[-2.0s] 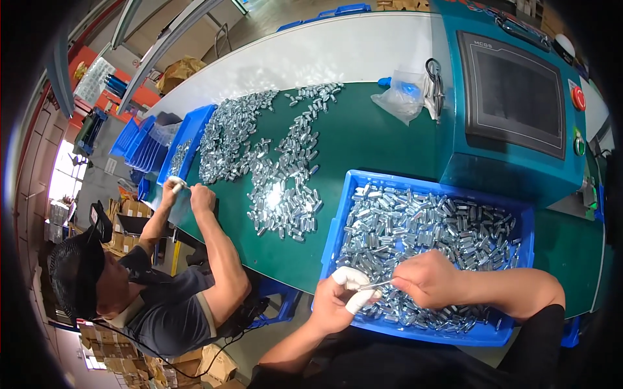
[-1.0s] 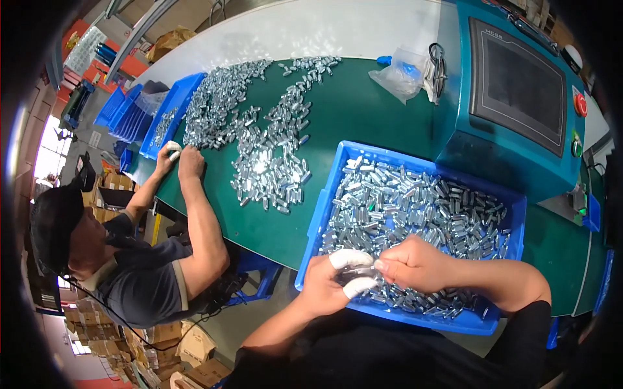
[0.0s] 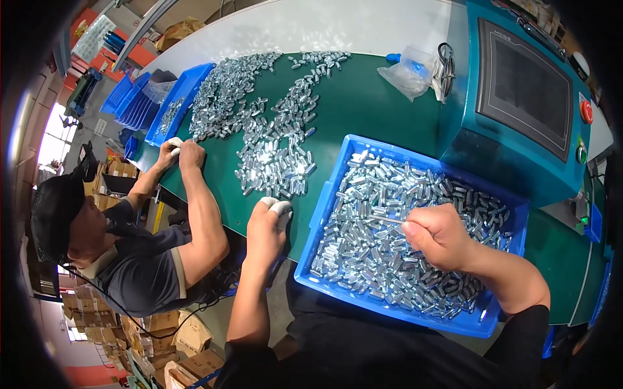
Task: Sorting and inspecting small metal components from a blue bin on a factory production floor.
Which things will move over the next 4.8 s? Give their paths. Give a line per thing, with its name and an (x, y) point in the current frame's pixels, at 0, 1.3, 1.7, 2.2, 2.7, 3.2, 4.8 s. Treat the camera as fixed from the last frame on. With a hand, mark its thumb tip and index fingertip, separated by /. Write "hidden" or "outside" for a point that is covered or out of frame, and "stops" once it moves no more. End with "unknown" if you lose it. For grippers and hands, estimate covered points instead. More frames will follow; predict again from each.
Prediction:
thin metal gauge rod: (388, 220) (376, 264) (381, 265) (390, 229) (386, 233) (377, 243) (392, 222)
small silver metal sleeve: hidden hidden hidden hidden (286, 214) (348, 245) hidden
left hand: (286, 214)/(286, 200) (372, 269)/(371, 262) (378, 270)/(376, 255) (283, 204)/(283, 185) (284, 214)/(283, 208) (343, 250)/(340, 235) (350, 235)/(348, 211)
right hand: (408, 224)/(416, 239) (386, 264)/(397, 267) (393, 261)/(406, 271) (411, 225)/(418, 244) (406, 231)/(416, 247) (398, 242)/(410, 253) (414, 221)/(424, 240)

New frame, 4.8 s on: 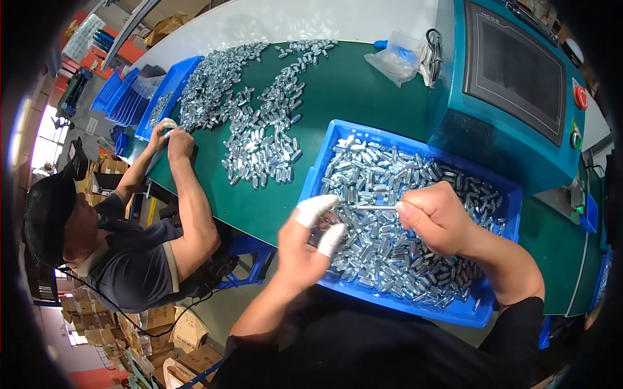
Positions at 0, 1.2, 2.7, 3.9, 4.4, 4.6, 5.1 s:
thin metal gauge rod: (379, 207) (365, 241) (374, 214) (366, 249) (370, 246) (374, 243) (375, 237)
left hand: (335, 222)/(333, 197) (349, 243)/(350, 235) (280, 183)/(279, 176) (351, 250)/(351, 238) (359, 254)/(361, 240) (360, 252)/(359, 239) (353, 239)/(354, 238)
right hand: (401, 206)/(413, 225) (380, 242)/(393, 245) (395, 211)/(404, 232) (374, 251)/(385, 248) (379, 247)/(396, 256) (383, 243)/(402, 250) (391, 236)/(410, 242)

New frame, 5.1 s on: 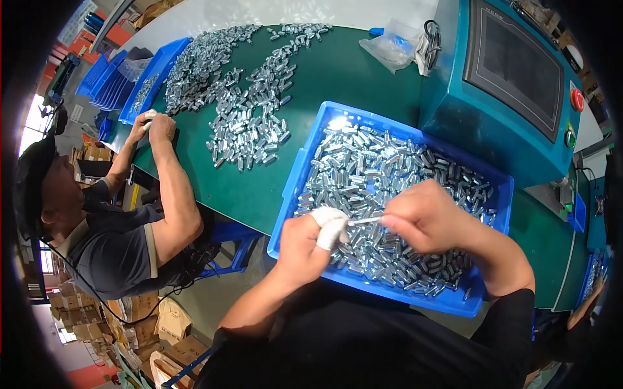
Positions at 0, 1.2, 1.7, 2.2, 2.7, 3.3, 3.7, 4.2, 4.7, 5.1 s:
thin metal gauge rod: (368, 221) (359, 216) (361, 208) (358, 220) (362, 238) (384, 175) (375, 189) (365, 213) (363, 207) (367, 205)
small silver metal sleeve: hidden (336, 207) (329, 208) (336, 220) (347, 241) hidden hidden hidden hidden hidden
left hand: (345, 223)/(346, 221) (332, 209)/(330, 194) (325, 212)/(324, 197) (336, 222)/(331, 214) (357, 245)/(348, 235) (296, 169)/(290, 154) (288, 148)/(288, 139) (341, 221)/(342, 209) (337, 215)/(336, 204) (335, 211)/(335, 200)
right hand: (385, 220)/(404, 227) (378, 217)/(389, 225) (380, 210)/(393, 218) (370, 223)/(385, 225) (368, 234)/(384, 257) (412, 176)/(412, 201) (399, 190)/(402, 211) (387, 211)/(397, 225) (384, 211)/(401, 221) (389, 207)/(400, 221)

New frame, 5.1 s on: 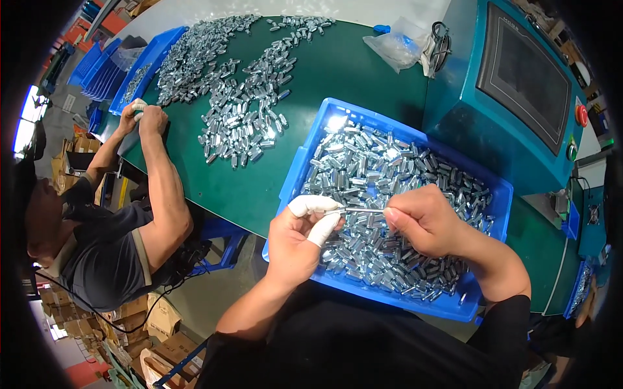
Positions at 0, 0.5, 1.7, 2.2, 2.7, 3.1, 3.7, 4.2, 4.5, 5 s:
thin metal gauge rod: (367, 210) (366, 227) (379, 221) (397, 177) (379, 195) (373, 206) (364, 221) (365, 233) (381, 196) (374, 204)
small silver metal sleeve: (335, 212) (342, 229) (364, 222) hidden hidden hidden hidden hidden hidden hidden
small silver metal sleeve: hidden hidden hidden hidden hidden (289, 195) (343, 222) (351, 235) hidden hidden
left hand: (334, 215)/(334, 204) (346, 231)/(344, 220) (350, 229)/(350, 213) (319, 205)/(314, 181) (246, 170)/(241, 163) (286, 207)/(286, 177) (338, 223)/(335, 211) (353, 240)/(351, 232) (341, 219)/(337, 207) (272, 163)/(268, 152)
right hand: (390, 213)/(400, 227) (379, 231)/(393, 232) (392, 223)/(407, 235) (422, 180)/(423, 210) (405, 198)/(412, 219) (398, 208)/(408, 226) (383, 225)/(395, 232) (371, 232)/(386, 254) (405, 196)/(412, 219) (399, 204)/(407, 225)

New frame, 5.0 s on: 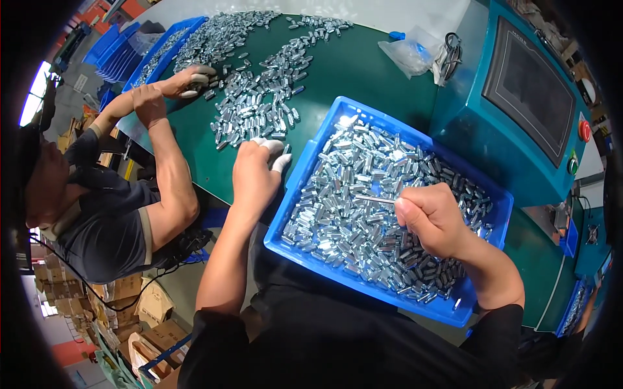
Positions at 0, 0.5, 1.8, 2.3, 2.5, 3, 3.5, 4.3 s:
thin metal gauge rod: (378, 199) (375, 206) (390, 215) (378, 198) (377, 200) (364, 216) (361, 238) (378, 202)
small silver metal sleeve: hidden (336, 203) (372, 216) hidden hidden hidden hidden hidden
small silver metal sleeve: hidden hidden hidden hidden hidden (334, 215) (345, 238) hidden
left hand: (281, 155)/(278, 144) (332, 209)/(337, 193) (350, 225)/(346, 218) (255, 157)/(243, 155) (246, 159)/(239, 157) (333, 220)/(336, 205) (351, 240)/(348, 230) (269, 152)/(262, 144)
right hand: (402, 200)/(408, 222) (397, 208)/(407, 225) (407, 212)/(421, 232) (403, 196)/(410, 223) (403, 199)/(411, 225) (386, 216)/(401, 232) (370, 243)/(385, 250) (402, 203)/(419, 222)

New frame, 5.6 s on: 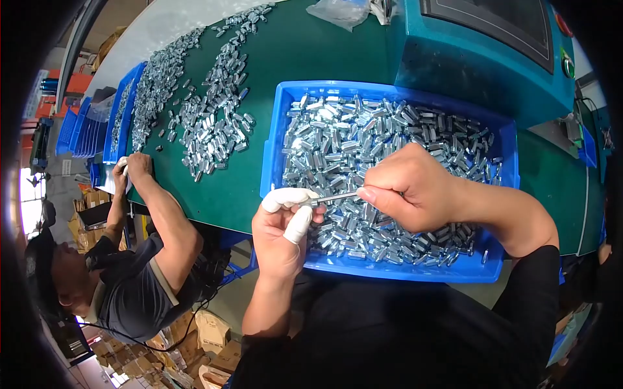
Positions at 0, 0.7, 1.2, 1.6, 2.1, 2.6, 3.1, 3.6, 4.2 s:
thin metal gauge rod: (342, 195) (343, 212) (343, 217) (343, 222) (347, 224) (348, 195) (337, 204) (335, 187) (345, 202)
small silver metal sleeve: (309, 202) (322, 213) (319, 219) (328, 223) (334, 226) hidden hidden hidden hidden
small silver metal sleeve: hidden hidden hidden hidden hidden hidden hidden (271, 184) (320, 204)
left hand: (307, 209)/(299, 190) (322, 219)/(315, 205) (319, 216)/(314, 208) (335, 225)/(326, 214) (344, 228)/(337, 218) (307, 184)/(292, 163) (238, 158)/(237, 147) (266, 186)/(271, 174) (323, 212)/(320, 193)
right hand: (366, 193)/(399, 198) (360, 213)/(383, 210) (359, 225)/(373, 216) (353, 227)/(373, 223) (356, 226)/(381, 230) (381, 200)/(401, 203) (360, 211)/(380, 209) (363, 184)/(379, 194) (362, 203)/(375, 202)

